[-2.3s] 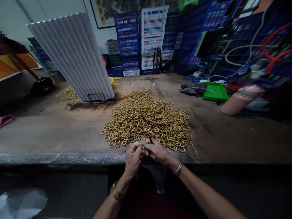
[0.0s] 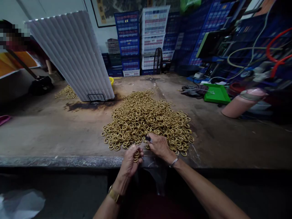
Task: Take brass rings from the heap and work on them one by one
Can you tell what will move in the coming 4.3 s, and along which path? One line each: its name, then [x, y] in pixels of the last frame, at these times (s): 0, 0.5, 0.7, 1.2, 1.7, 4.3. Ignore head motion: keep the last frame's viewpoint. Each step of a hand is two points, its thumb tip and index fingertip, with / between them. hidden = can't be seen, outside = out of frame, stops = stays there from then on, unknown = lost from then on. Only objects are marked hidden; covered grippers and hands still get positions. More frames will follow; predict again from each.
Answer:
small dark hand tool: [148, 139] [149, 144] [150, 142] [151, 143] [146, 152] [153, 141]
left hand: [138, 145]/[139, 148] [142, 147]/[142, 151] [143, 148]/[143, 151] [142, 148]/[143, 153] [141, 148]/[141, 152] [144, 142]/[144, 146]
right hand: [149, 141]/[148, 140] [144, 144]/[144, 147] [144, 144]/[146, 149] [145, 144]/[146, 149] [147, 154]/[145, 156] [145, 141]/[147, 144]

